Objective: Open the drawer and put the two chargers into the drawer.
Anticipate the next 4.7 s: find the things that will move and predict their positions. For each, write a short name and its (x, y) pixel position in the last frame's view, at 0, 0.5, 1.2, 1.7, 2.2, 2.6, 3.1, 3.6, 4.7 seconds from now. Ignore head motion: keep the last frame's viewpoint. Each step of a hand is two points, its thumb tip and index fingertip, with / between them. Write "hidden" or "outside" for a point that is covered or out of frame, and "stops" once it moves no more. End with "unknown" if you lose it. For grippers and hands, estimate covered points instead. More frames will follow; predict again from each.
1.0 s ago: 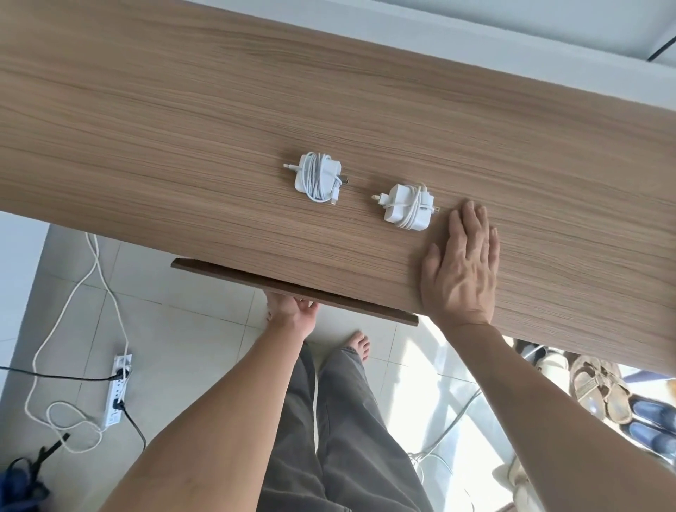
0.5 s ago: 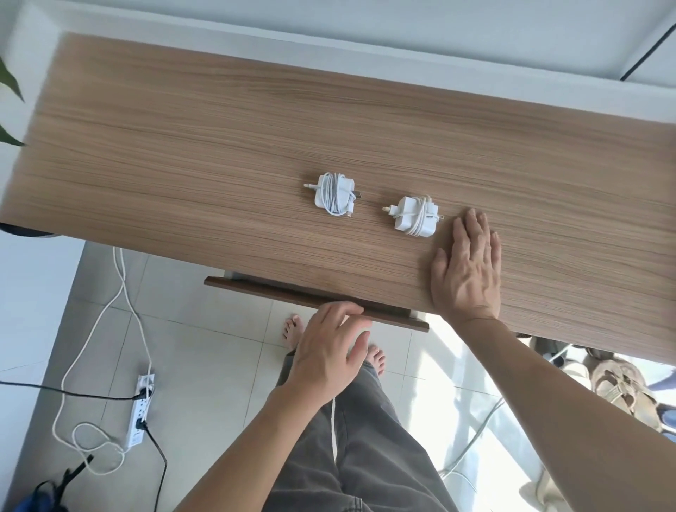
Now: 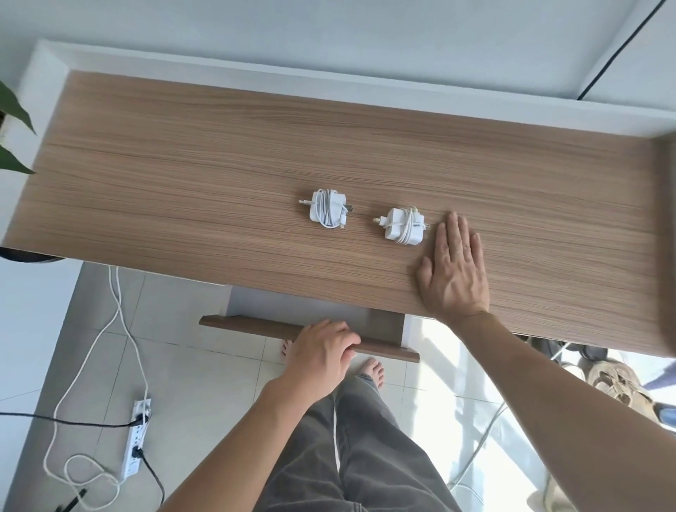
white drawer with wooden front: (308, 335) (302, 371) (303, 389) stops
white charger with wrapped cable: (404, 226) (404, 226) (408, 229) (390, 272) (369, 353) (374, 360) (373, 369) stops
white charger with wrapped cable: (328, 208) (328, 208) (328, 208) (328, 208) (328, 208) (328, 208) (328, 208) (328, 208) (349, 309)
left hand: (354, 348)/(357, 339) (385, 346)/(384, 343) (404, 246)/(427, 204) (402, 293)/(395, 243) (380, 372)/(370, 337) (380, 377)/(367, 349) (377, 387)/(368, 350) (364, 276)/(360, 275) (367, 331)/(359, 295)

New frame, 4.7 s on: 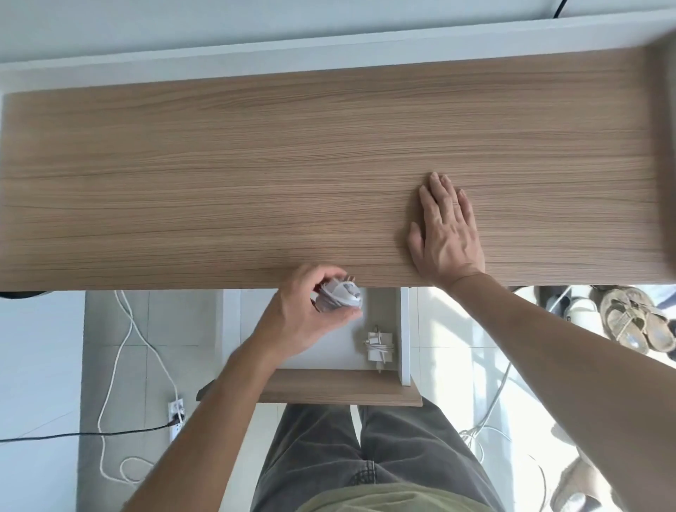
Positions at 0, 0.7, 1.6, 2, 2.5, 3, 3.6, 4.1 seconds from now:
white drawer with wooden front: (309, 385) (309, 385) (309, 385) (305, 394) (304, 343) (305, 292) hidden hidden
white charger with wrapped cable: (338, 296) (352, 343) (349, 347) (350, 349) (350, 349) hidden hidden hidden
left hand: (359, 315)/(345, 279) (372, 347)/(342, 334) (352, 366)/(333, 333) (333, 405)/(334, 386) (325, 354)/(324, 316) (326, 294)/(323, 245) (321, 254)/(301, 209) (287, 207)/(273, 180)

